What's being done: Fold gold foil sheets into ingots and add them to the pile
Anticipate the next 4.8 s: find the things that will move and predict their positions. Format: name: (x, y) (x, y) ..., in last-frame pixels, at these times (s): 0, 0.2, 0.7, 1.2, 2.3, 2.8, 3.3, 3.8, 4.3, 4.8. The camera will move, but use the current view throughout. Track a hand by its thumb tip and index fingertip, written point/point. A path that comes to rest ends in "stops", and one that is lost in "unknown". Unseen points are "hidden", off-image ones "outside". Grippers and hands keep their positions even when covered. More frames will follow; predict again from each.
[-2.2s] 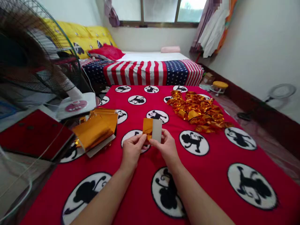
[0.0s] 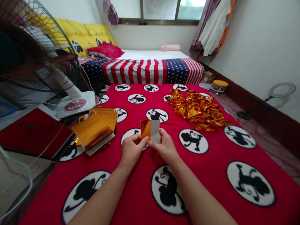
left hand: (149, 137)/(147, 144) (148, 138)/(147, 143) (144, 138)/(143, 140) (145, 142)/(145, 143) stops
right hand: (147, 142)/(152, 132) (147, 142)/(152, 131) (159, 143)/(151, 139) (152, 150)/(147, 144) (157, 149)/(149, 146) (157, 147)/(150, 144) (152, 144)/(148, 144) (149, 141)/(148, 142) (150, 140)/(151, 142) (151, 140)/(152, 142)

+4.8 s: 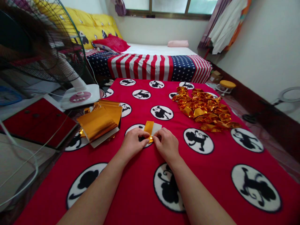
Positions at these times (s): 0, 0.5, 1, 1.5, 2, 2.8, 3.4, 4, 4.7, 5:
right hand: (155, 136)/(156, 138) (155, 136)/(155, 138) (154, 137)/(155, 138) (154, 136)/(156, 139) (155, 136)/(156, 138) (155, 137)/(156, 137) (157, 133)/(158, 135) (155, 137)/(158, 134) (154, 139)/(158, 134) (161, 137)/(160, 133)

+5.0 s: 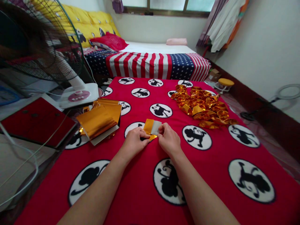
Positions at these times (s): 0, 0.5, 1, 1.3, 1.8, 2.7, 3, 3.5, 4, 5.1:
folded gold foil sheet: (152, 128) (152, 128) (152, 129) (152, 129) (152, 129) (155, 127) (155, 127) (154, 126) (150, 126) (143, 137)
left hand: (149, 140)/(151, 137) (152, 137)/(151, 138) (150, 139)/(151, 138) (150, 141)/(151, 139) (151, 140)/(152, 138) (147, 134)/(149, 133) (144, 131)/(146, 130) (142, 124)/(142, 122) (142, 123)/(143, 122) (142, 126)/(142, 121)
right hand: (160, 134)/(160, 131) (156, 135)/(159, 131) (157, 132)/(162, 127) (161, 128)/(163, 121) (159, 127)/(157, 124) (163, 126)/(160, 127) (162, 127)/(159, 130) (163, 125)/(160, 126) (154, 132)/(151, 131) (154, 138)/(147, 137)

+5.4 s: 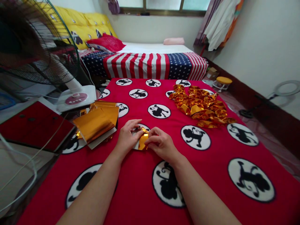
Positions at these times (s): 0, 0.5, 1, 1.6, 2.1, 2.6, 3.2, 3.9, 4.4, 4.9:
left hand: (143, 131)/(143, 120) (142, 143)/(144, 145) (140, 148)/(141, 150) (139, 147)/(139, 150) (141, 145)/(136, 152) (139, 147)/(137, 151) (137, 148)/(137, 149) (140, 148)/(140, 146) (135, 150)/(140, 145) (139, 148)/(141, 147)

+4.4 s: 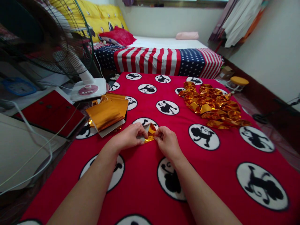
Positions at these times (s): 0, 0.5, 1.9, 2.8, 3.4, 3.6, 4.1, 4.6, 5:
left hand: (142, 142)/(147, 139) (146, 141)/(148, 140) (145, 131)/(149, 125) (146, 121)/(145, 131) (141, 138)/(148, 136) (148, 143)/(149, 137) (150, 143)/(151, 139) (148, 141)/(154, 135) (150, 138)/(153, 136)
right hand: (158, 138)/(156, 136) (158, 138)/(156, 137) (158, 134)/(154, 132) (157, 132)/(154, 128) (162, 135)/(152, 132) (160, 136)/(152, 131) (162, 138)/(151, 131) (157, 138)/(152, 131) (158, 134)/(152, 131)

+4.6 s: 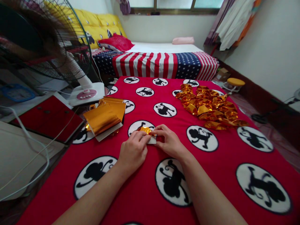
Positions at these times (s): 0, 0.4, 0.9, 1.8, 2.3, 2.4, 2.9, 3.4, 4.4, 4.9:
folded gold foil sheet: (148, 134) (148, 132) (153, 129) stops
left hand: (145, 144)/(151, 138) (147, 141)/(150, 139) (155, 140)/(158, 138) (155, 135)/(157, 137) (154, 135)/(155, 138) (154, 135)/(155, 138) (154, 133)/(154, 138) (153, 134)/(153, 138) (154, 134)/(153, 136) (155, 134)/(157, 131)
right hand: (155, 141)/(149, 134) (156, 137)/(150, 134) (161, 136)/(158, 136) (161, 136)/(157, 135) (161, 135)/(161, 132) (161, 135)/(159, 129) (160, 133)/(156, 132) stops

